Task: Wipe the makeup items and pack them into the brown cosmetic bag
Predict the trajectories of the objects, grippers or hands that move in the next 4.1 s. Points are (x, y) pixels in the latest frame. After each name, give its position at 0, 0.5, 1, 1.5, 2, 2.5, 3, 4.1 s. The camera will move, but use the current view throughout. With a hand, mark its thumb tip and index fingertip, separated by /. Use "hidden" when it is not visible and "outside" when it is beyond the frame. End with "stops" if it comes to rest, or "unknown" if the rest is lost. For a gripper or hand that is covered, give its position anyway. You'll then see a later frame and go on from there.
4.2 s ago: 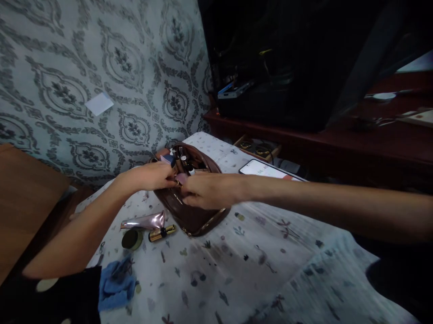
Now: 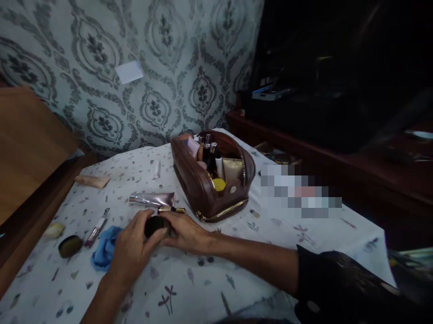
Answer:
green jar with dark lid: (156, 227) (160, 227) (169, 229) (160, 238) (165, 229) (163, 231) (164, 234) (163, 221)
blue cloth: (105, 248) (127, 245) (164, 233) (148, 236) (149, 236) (156, 241) (150, 235) (151, 242)
left hand: (159, 224)/(153, 213) (127, 249)/(130, 240) (161, 229)/(162, 221) (153, 215)/(155, 211) (156, 220)/(157, 213) (160, 222)/(161, 218) (154, 213)/(153, 219) (147, 217)/(155, 216)
right hand: (158, 244)/(155, 222) (161, 242)/(159, 224) (161, 240)/(157, 229) (164, 247)/(157, 234) (161, 246)/(156, 218) (160, 248)/(160, 224) (162, 255)/(157, 226) (158, 238)/(160, 215)

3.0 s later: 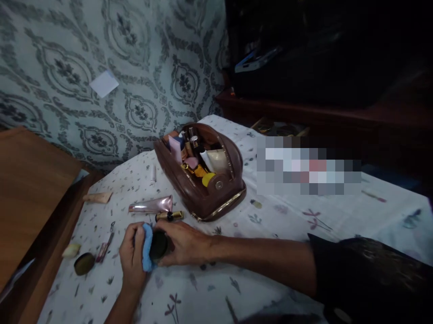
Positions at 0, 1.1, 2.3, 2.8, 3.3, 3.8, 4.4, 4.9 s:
green jar with dark lid: (160, 244) (151, 233) (161, 247) (151, 253) (156, 239) (151, 234) (157, 244) (171, 180)
blue cloth: (147, 247) (136, 259) (148, 263) (147, 264) (147, 265) (145, 266) (140, 249) (107, 276)
left hand: (143, 225)/(148, 229) (133, 232)/(148, 227) (144, 229)/(159, 224) unknown
right hand: (159, 266)/(151, 237) (146, 252)/(152, 226) (164, 254)/(145, 239) (153, 265)/(144, 242) (156, 256)/(147, 228) (147, 252)/(150, 228) (154, 260)/(150, 239) (174, 199)/(164, 160)

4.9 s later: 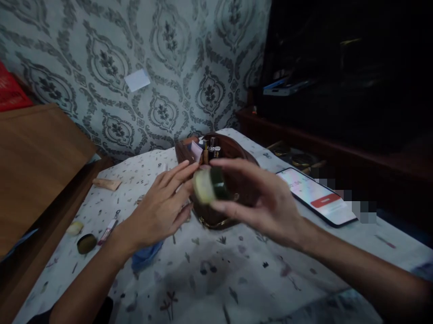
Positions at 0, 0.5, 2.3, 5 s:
green jar with dark lid: (210, 184) (216, 175) (216, 187) hidden
left hand: (191, 204)/(204, 177) (197, 201)/(206, 185) (191, 205)/(207, 188) (201, 210)/(207, 186)
right hand: (207, 202)/(202, 166) (219, 184)/(213, 179) (243, 200)/(254, 213) (245, 223)/(226, 205)

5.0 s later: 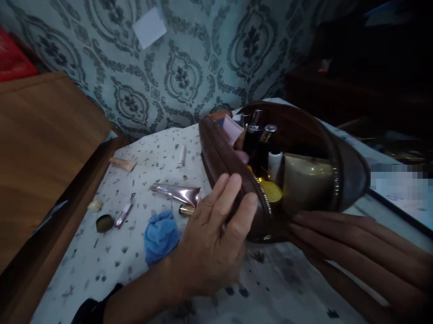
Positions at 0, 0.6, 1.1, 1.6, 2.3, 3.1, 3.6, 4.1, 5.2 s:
blue cloth: (161, 236) (161, 236) (161, 236) (171, 236) (188, 237) (173, 240) (172, 236) (182, 254) (175, 249)
gold and black makeup tube: (188, 211) (188, 211) (188, 211) (185, 220) (184, 221) (183, 221) (184, 223) hidden (193, 239)
left hand: (236, 226)/(255, 196) (187, 227)/(192, 209) (183, 226)/(186, 216) (166, 228)/(172, 215) (187, 246)/(188, 224) (170, 238)/(164, 237) (165, 226)/(169, 228) (185, 247)/(188, 233) (173, 234)/(176, 223)
right hand: (314, 258)/(286, 230) (237, 282)/(215, 269) (205, 226)/(188, 203) (184, 228)/(179, 221) (180, 240)/(178, 234) (168, 238)/(177, 225) (172, 241)/(177, 231) (185, 248)/(183, 246) (185, 252)/(180, 249)

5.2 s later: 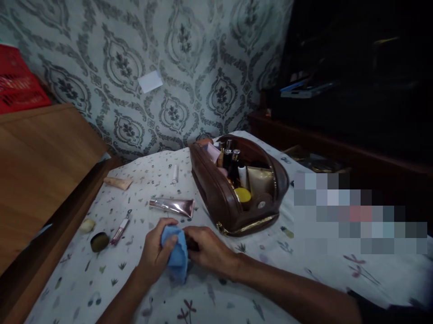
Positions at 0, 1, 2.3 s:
blue cloth: (176, 251) (174, 253) (182, 259)
gold and black makeup tube: (190, 242) (189, 245) (200, 230)
left hand: (176, 232)/(176, 226) (168, 228)/(173, 240) (180, 221)/(184, 223)
right hand: (184, 252)/(180, 250) (180, 254)/(183, 252) (200, 233)/(194, 227)

